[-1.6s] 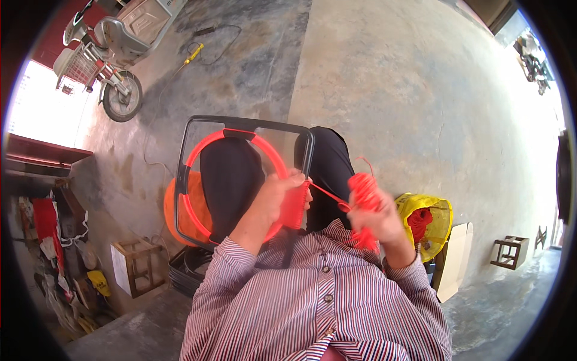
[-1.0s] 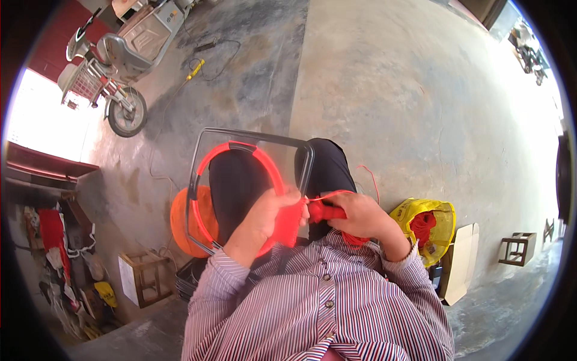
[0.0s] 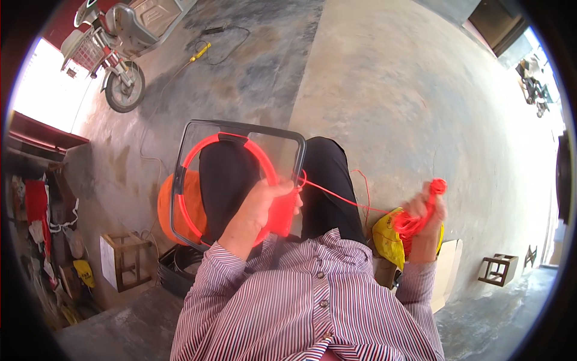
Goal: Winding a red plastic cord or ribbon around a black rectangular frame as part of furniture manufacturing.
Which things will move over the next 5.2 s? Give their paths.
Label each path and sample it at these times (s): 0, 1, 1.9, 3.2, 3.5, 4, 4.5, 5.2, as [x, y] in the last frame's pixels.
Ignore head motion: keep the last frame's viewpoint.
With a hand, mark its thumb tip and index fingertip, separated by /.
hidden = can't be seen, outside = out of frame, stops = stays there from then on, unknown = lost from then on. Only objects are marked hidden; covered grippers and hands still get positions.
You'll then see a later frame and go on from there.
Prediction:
black rectangular frame with red-wrapped ring: [234, 188] [248, 189] [245, 186] [243, 189] [243, 189] [236, 187] [260, 177] [322, 155]
bundle of red plastic cord: [419, 211] [321, 187] [298, 170] [349, 217] [340, 230] [484, 219] [322, 227] [382, 215]
left hand: [290, 180]/[292, 187] [285, 188]/[282, 153] [281, 173]/[295, 170] [306, 190]/[306, 189] [309, 186]/[308, 191] [304, 172]/[309, 179] [320, 187]/[318, 195] [365, 170]/[353, 168]
right hand: [436, 196]/[428, 199] [304, 170]/[310, 164] [344, 185]/[352, 167] [335, 211]/[338, 206] [330, 227]/[333, 222] [502, 209]/[499, 209] [319, 241]/[323, 219] [385, 209]/[391, 185]

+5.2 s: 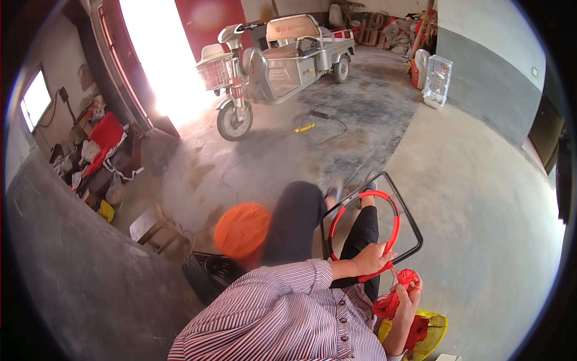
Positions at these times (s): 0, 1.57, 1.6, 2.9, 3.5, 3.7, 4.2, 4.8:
black rectangular frame with red-wrapped ring: [368, 230] [370, 237] [372, 236] [368, 249] [369, 245] [369, 245] [366, 256] [368, 248]
bundle of red plastic cord: [397, 292] [376, 249] [377, 251] [397, 324] [375, 285] [372, 241] [382, 251] [446, 323]
left hand: [395, 253]/[387, 251] [378, 227]/[370, 236] [380, 227]/[372, 237] [370, 250]/[372, 245] [374, 293]/[386, 271] [374, 249]/[381, 235] [372, 249]/[382, 236] [370, 248]/[373, 244]
right hand: [400, 287]/[412, 271] [369, 254]/[380, 240] [368, 256]/[379, 242] [392, 322]/[394, 322] [386, 281]/[371, 273] [390, 268]/[377, 261] [382, 261]/[389, 254] [464, 314]/[460, 308]

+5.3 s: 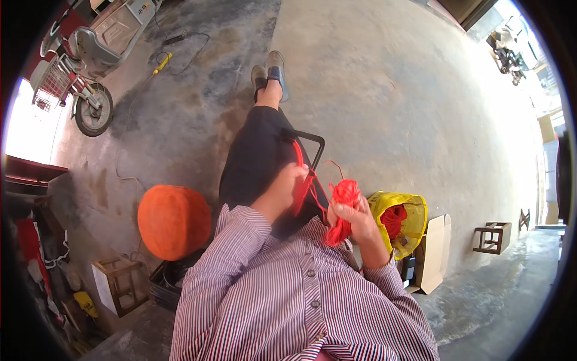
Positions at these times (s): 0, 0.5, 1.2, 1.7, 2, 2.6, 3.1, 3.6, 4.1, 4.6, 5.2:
bundle of red plastic cord: [343, 209] [376, 219] [318, 176] [388, 241] [375, 230] [293, 137] [330, 157] [382, 248] [416, 276] [325, 162] [339, 170]
left hand: [305, 171]/[305, 167] [325, 175]/[321, 151] [310, 153]/[311, 159] [308, 157]/[295, 148] [301, 165]/[288, 144] [307, 147]/[313, 142] [306, 157]/[306, 134] [312, 174]/[307, 156] [314, 170]/[309, 157] [313, 147]/[310, 146] [311, 152]/[313, 160]
right hand: [337, 205]/[334, 208] [386, 221]/[372, 209] [314, 184]/[320, 162] [388, 239]/[384, 238] [373, 223]/[369, 224] [348, 165]/[336, 158] [336, 167]/[342, 159] [393, 250]/[386, 231] [432, 287]/[428, 261] [320, 167]/[323, 156] [345, 180]/[349, 165]

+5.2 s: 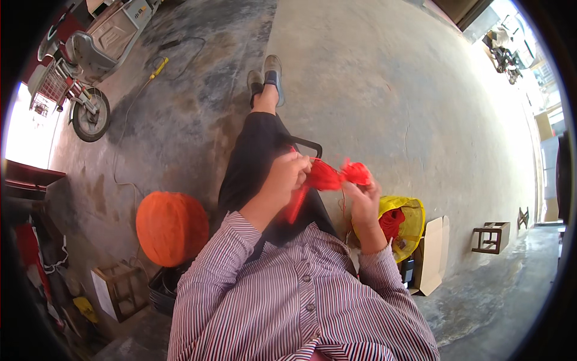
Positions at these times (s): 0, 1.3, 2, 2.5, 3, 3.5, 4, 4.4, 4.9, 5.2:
bundle of red plastic cord: [334, 176] [291, 157] [296, 138] [289, 150] [305, 164] [317, 161] [323, 164] [330, 160] [347, 188] [328, 235]
left hand: [306, 159]/[307, 167] [287, 148]/[298, 143] [280, 134]/[297, 127] [278, 147]/[281, 143] [296, 163]/[299, 156] [306, 170]/[309, 154] [300, 167]/[305, 149] [320, 172]/[320, 159] [323, 202]/[328, 190] [304, 183]/[301, 170]
right hand: [340, 185]/[344, 171] [362, 155]/[357, 150] [363, 153]/[362, 141] [324, 161]/[325, 152] [304, 176]/[310, 161] [318, 167]/[320, 161] [329, 170]/[332, 164] [347, 167]/[335, 163] [341, 192]/[338, 169] [322, 251]/[330, 232]

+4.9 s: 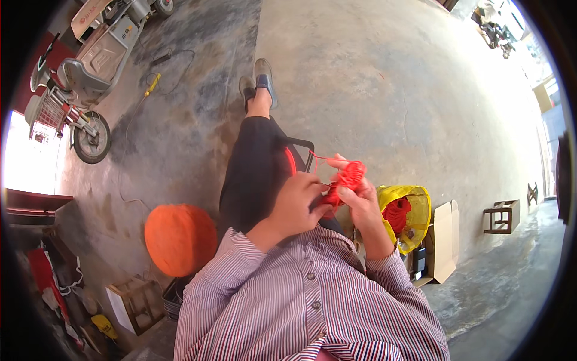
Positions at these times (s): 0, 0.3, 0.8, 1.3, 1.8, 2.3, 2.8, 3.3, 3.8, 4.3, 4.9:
black rectangular frame with red-wrapped ring: [299, 173] [298, 180] [301, 174] [296, 181] [296, 179] [299, 186] [299, 178] [296, 179] [296, 179] [300, 179] [303, 181]
bundle of red plastic cord: [344, 184] [329, 233] [353, 255] [351, 179] [310, 168] [323, 176] [383, 238] [354, 219] [271, 143] [356, 205] [337, 224]
left hand: [323, 201]/[327, 188] [304, 183]/[300, 170] [311, 181]/[308, 172] [300, 156]/[305, 159] [299, 150]/[296, 155] [307, 163]/[306, 170] [306, 161]/[305, 167] [340, 218]/[338, 198] [285, 155]/[291, 149] [301, 174]/[289, 158] [308, 182]/[296, 159]
right hand: [339, 189]/[334, 166] [324, 250]/[331, 231] [352, 276]/[342, 257] [349, 186]/[356, 180] [299, 178]/[303, 168] [314, 182]/[316, 167] [400, 225]/[377, 219] [371, 199]/[351, 196] [318, 160]/[316, 148] [378, 210]/[383, 194] [330, 218]/[325, 219]

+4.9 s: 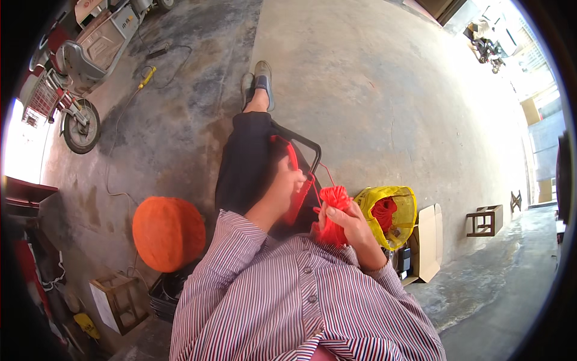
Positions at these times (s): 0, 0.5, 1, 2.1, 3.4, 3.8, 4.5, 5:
bundle of red plastic cord: [334, 215] [372, 228] [306, 172] [369, 218] [425, 224] [334, 184] [381, 240] [314, 168]
left hand: [303, 177]/[291, 156] [324, 182]/[319, 159] [291, 144]/[293, 144] [304, 178]/[301, 175] [307, 186]/[303, 172] [309, 188]/[306, 173] [316, 174]/[308, 155] [302, 147]/[297, 150]
right hand: [327, 209]/[322, 211] [370, 237]/[360, 223] [314, 172]/[316, 155] [369, 219]/[361, 217] [440, 211]/[431, 203] [327, 178]/[323, 171] [386, 249]/[388, 234] [310, 173]/[310, 160]

